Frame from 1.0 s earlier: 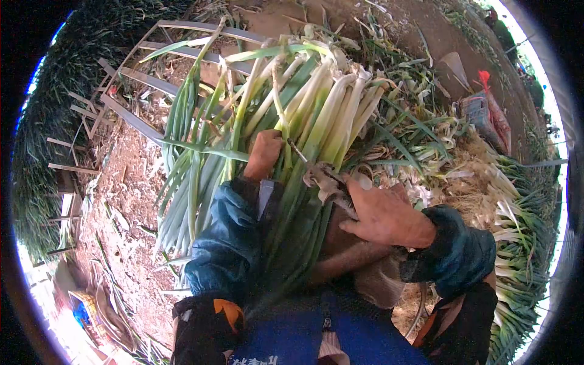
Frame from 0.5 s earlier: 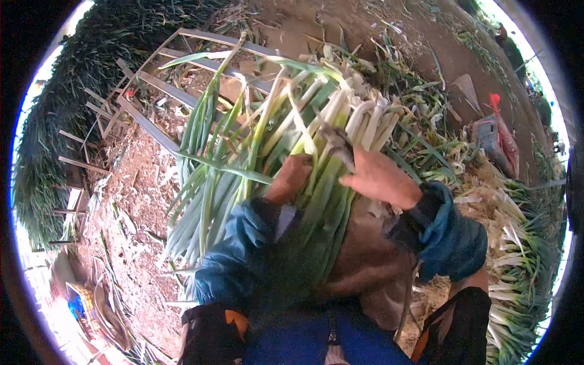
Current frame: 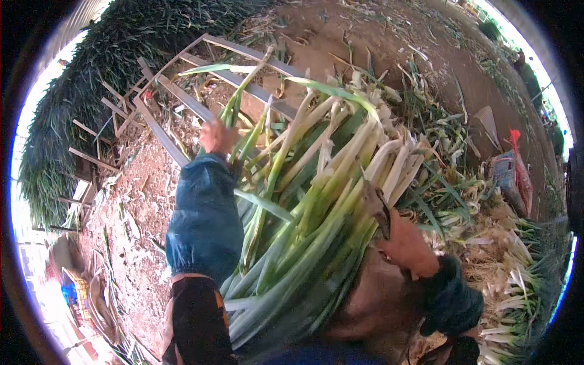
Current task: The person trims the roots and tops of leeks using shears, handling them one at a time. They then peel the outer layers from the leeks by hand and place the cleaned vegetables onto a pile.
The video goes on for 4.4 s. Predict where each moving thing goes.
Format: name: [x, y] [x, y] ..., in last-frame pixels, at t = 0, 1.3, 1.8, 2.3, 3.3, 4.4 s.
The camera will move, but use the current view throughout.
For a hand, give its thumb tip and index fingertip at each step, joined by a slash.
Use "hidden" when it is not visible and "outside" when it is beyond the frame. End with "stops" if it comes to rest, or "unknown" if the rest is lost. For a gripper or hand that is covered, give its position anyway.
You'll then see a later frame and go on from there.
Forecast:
metal shears: [376, 203] [362, 229] [362, 225] [395, 237] [362, 210] [434, 185]
thin leek with dark leaves: [232, 108] [284, 166] [321, 196] [358, 238] [354, 237] hidden
left hand: [239, 134]/[223, 125] [285, 175]/[277, 166] [309, 197]/[314, 189] [340, 229]/[333, 215] [347, 232]/[342, 224] [327, 218]/[327, 206]
right hand: [379, 240]/[391, 217] [367, 270]/[382, 243] [363, 264]/[378, 240] [388, 271]/[409, 253] [375, 239]/[379, 235] [414, 216]/[416, 214]

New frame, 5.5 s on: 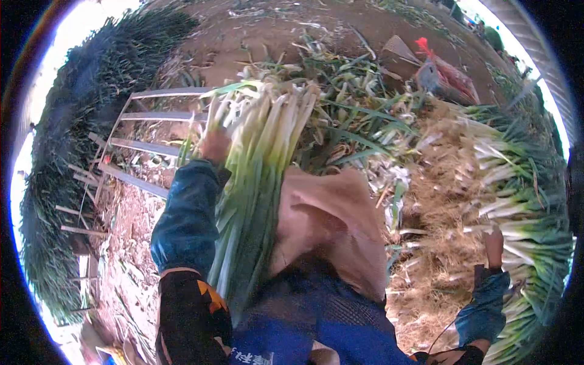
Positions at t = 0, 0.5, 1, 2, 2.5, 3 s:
long white leek with loose skin: [222, 137] [228, 136] [217, 112] [253, 115] [265, 131] [255, 164]
outer leek leaf strip: hidden hidden hidden hidden [329, 87] [366, 113]
left hand: [225, 137]/[222, 132] [240, 145]/[240, 142] [216, 122]/[221, 125] [253, 125]/[259, 122] [269, 143]/[271, 144] [253, 174]/[255, 173]
right hand: [483, 234]/[492, 227] [394, 173]/[399, 157] [372, 164]/[375, 147] [290, 121]/[284, 124] [343, 81]/[336, 74] [393, 111]/[392, 110]

